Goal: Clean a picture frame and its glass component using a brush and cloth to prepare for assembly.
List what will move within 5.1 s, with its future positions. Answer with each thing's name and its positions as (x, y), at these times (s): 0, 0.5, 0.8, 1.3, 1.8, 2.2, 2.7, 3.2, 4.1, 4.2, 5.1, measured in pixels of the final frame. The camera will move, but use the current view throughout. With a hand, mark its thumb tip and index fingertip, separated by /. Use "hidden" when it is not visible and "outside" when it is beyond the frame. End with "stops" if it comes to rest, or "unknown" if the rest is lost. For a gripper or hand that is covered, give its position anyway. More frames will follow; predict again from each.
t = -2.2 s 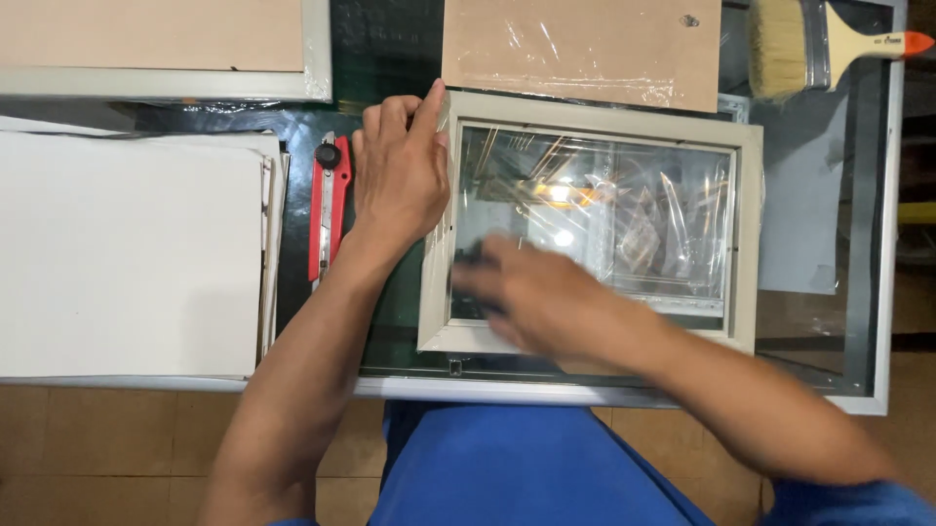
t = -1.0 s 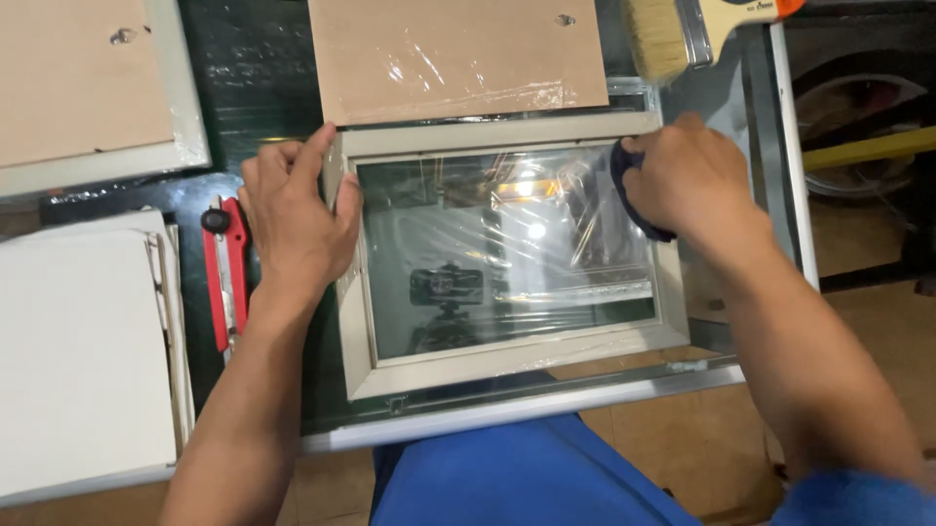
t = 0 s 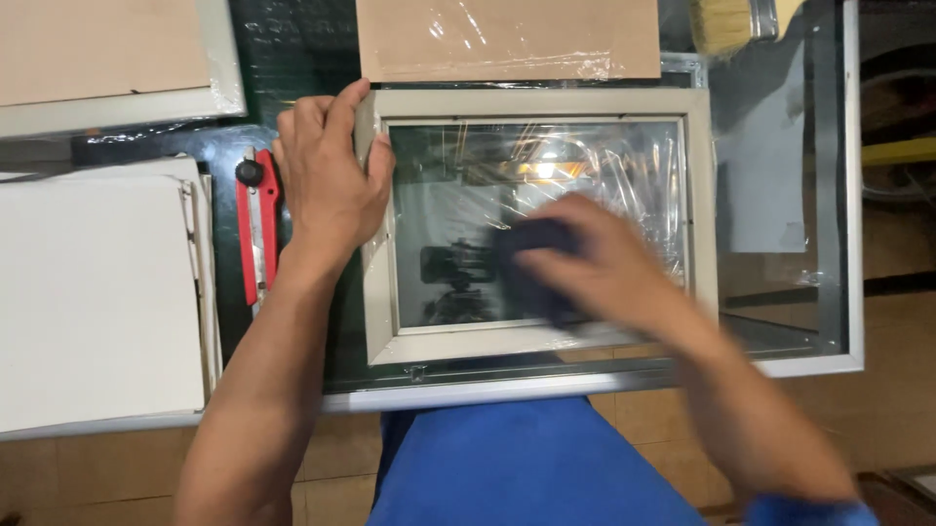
dark navy cloth: (538, 266) (398, 258) (659, 215) (599, 175) (386, 144) (442, 316) (399, 153) (637, 176) (397, 143) (407, 206) (405, 199)
left hand: (381, 137)/(362, 83) (374, 140)/(357, 84) (378, 138)/(356, 82) (375, 136)/(354, 83) (358, 129)/(352, 86) (362, 127)/(351, 82) (376, 134)/(354, 87) stops
right hand: (532, 265)/(525, 228) (389, 274)/(383, 231) (648, 205)/(657, 170) (580, 172)/(597, 123) (393, 159)/(399, 128) (441, 334)/(419, 315) (395, 186)/(393, 128) (643, 172)/(643, 134) (418, 173)/(408, 141) (447, 232)/(409, 209) (398, 228)/(398, 173)

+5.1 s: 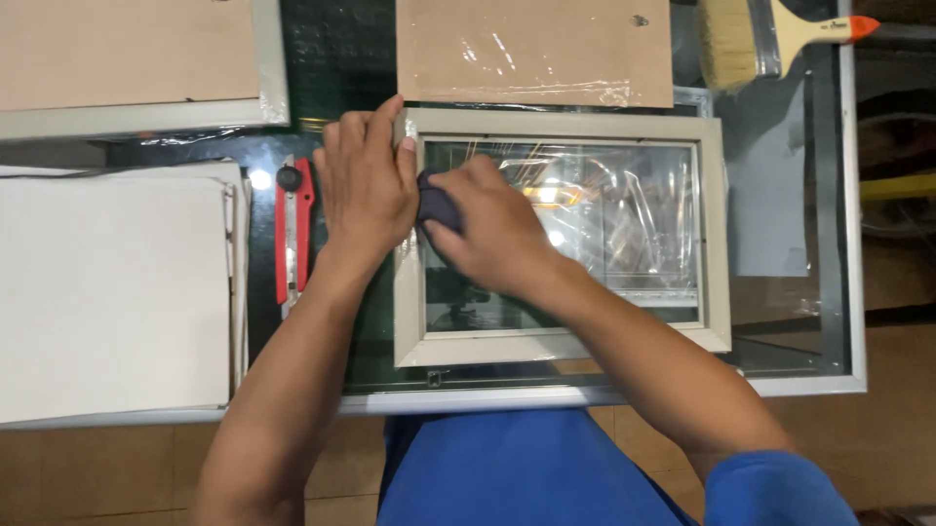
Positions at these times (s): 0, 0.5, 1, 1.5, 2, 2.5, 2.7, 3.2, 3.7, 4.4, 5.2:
dark navy cloth: (439, 206) (462, 242) (613, 248) (680, 216) (564, 205) (429, 155) (431, 231) (544, 199) (464, 217) (421, 148) (604, 163)
cream picture frame with glass: (562, 235) (558, 233) (556, 234) (561, 235) (559, 239) (558, 233) (558, 233) (559, 237) (559, 237) (539, 235) (544, 238)
left hand: (409, 146)/(399, 102) (412, 140)/(392, 98) (410, 140)/(392, 97) (412, 142)/(396, 100) (409, 144)/(399, 103) (403, 150)/(396, 103) (397, 145)/(390, 101) (496, 210)/(474, 144) (476, 200)/(461, 205) (422, 189)/(401, 174) (599, 206)/(582, 200)
right hand: (431, 233)/(433, 182) (456, 269)/(456, 224) (601, 269)/(622, 230) (680, 209)/(697, 181) (559, 203)/(570, 171) (432, 177)/(430, 142) (456, 258)/(429, 231) (546, 225)/(566, 169) (595, 223)/(606, 160) (690, 145)/(700, 128) (709, 146)/(699, 134)

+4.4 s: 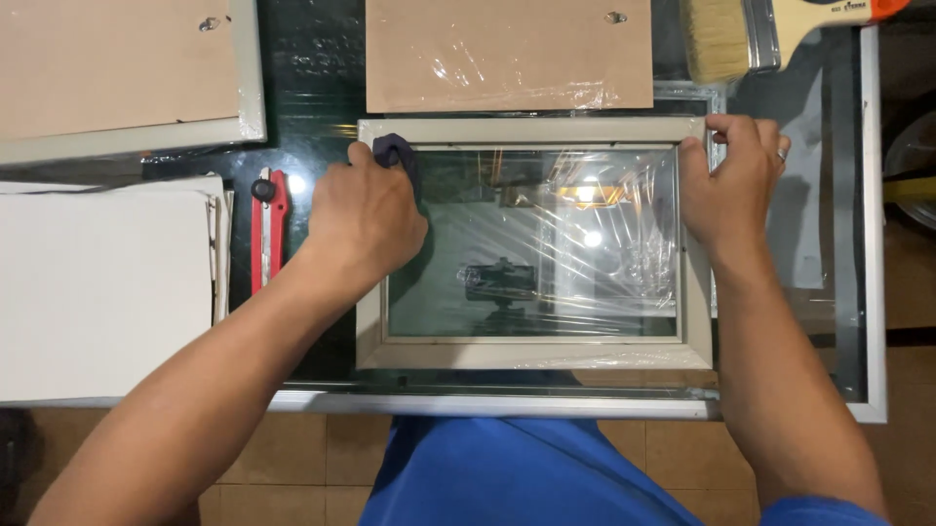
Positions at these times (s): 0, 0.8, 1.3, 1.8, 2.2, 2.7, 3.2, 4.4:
dark navy cloth: (395, 161) (588, 168) (687, 160) (688, 260) (689, 327) (518, 331) (511, 275) (568, 233)
cream picture frame with glass: (534, 243) (532, 247) (529, 252) (538, 252) (538, 246) (536, 246) (531, 269) (534, 250)
left hand: (396, 200)/(378, 186) (583, 215)/(567, 208) (650, 192)/(634, 189) (643, 276)/(632, 264) (668, 320)/(652, 311) (499, 338)/(499, 337) (517, 296)/(500, 270) (382, 165)/(373, 117)
right hand: (696, 144)/(708, 125) (716, 145)/(707, 132) (707, 146)/(711, 132) (710, 142)/(715, 134) (711, 141)/(717, 132) (707, 142)/(710, 128) (635, 211)/(655, 162) (568, 256)/(551, 196)

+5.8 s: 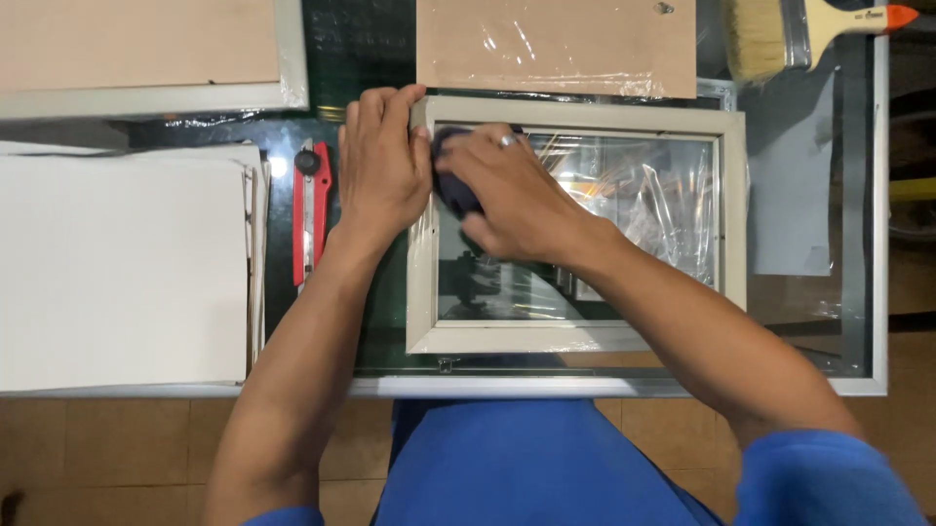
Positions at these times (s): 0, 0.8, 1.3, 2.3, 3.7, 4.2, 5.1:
dark navy cloth: (455, 175) (444, 164) (687, 167) (470, 240) (477, 242) (566, 231) (460, 260)
left hand: (417, 134)/(416, 87) (424, 131)/(415, 88) (434, 140)/(419, 96) (433, 141)/(418, 97) (436, 138)/(417, 98) (437, 137)/(418, 96) (426, 134)/(411, 92)
right hand: (475, 217)/(444, 170) (437, 186)/(437, 139) (683, 207)/(692, 157) (456, 286)/(448, 219) (456, 271)/(437, 228) (528, 271)/(521, 226) (485, 301)/(470, 311)

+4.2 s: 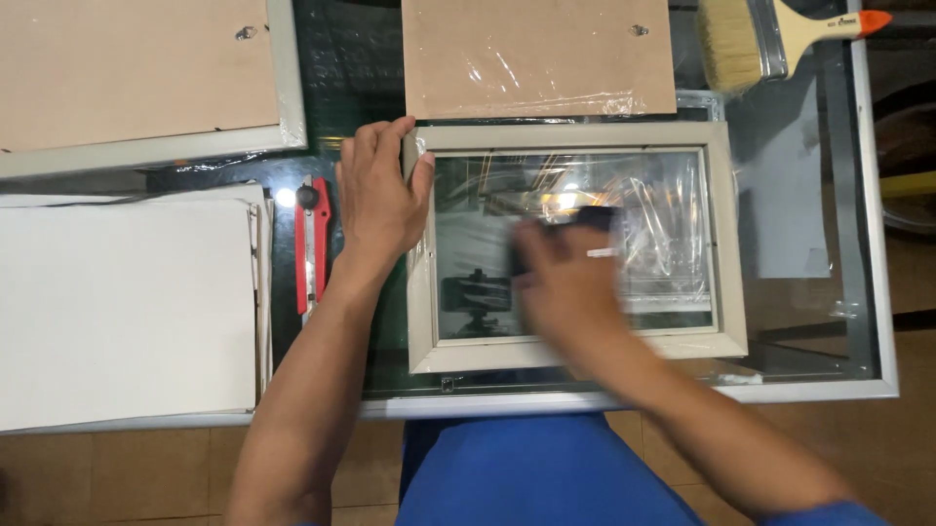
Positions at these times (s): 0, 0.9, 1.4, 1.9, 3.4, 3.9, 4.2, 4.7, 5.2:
dark navy cloth: (560, 241) (458, 273) (659, 237) (625, 206) (638, 174) (671, 294) (653, 210) (632, 245) (455, 223)
right hand: (525, 282)/(515, 239) (482, 312)/(468, 322) (646, 240)/(661, 215) (612, 213)/(623, 186) (620, 211)/(624, 169) (683, 310)/(659, 285) (631, 229)/(653, 187) (631, 231)/(621, 192) (460, 251)/(453, 195)

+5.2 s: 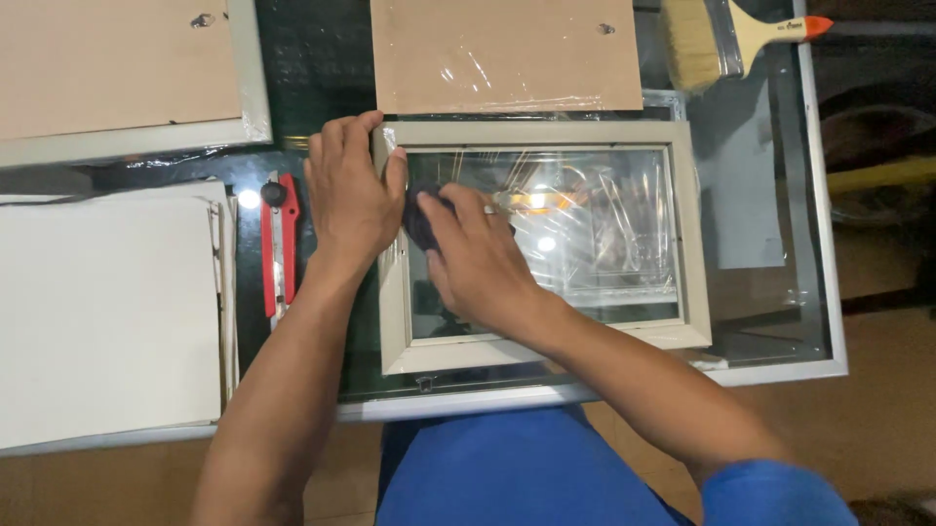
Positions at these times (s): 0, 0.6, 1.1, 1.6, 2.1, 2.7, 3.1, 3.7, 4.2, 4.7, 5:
dark navy cloth: (429, 222) (419, 183) (481, 286) (451, 216) (427, 178) (590, 159) (539, 178) (631, 177) (444, 243) (663, 233) (441, 274)
cream picture frame with glass: (543, 243) (544, 238) (533, 232) (546, 235) (538, 231) (532, 234) (523, 233) (507, 238) (528, 232) stops
left hand: (402, 155)/(381, 118) (386, 148)/(383, 117) (423, 155)/(421, 111) (449, 206)/(428, 192) (450, 215)/(413, 153) (590, 220)/(589, 172) (545, 222)/(533, 159) (637, 234)/(631, 197) (451, 257)/(426, 200) (668, 260)/(651, 214) (446, 296)/(439, 231)
right hand: (434, 250)/(426, 193) (434, 211)/(410, 171) (499, 264)/(509, 211) (599, 211)/(614, 141) (654, 161)/(669, 117) (685, 150)/(672, 124) (663, 164)/(666, 123) (649, 166)/(653, 139) (662, 160)/(673, 121) (657, 161)/(667, 138) (658, 159)/(669, 137)

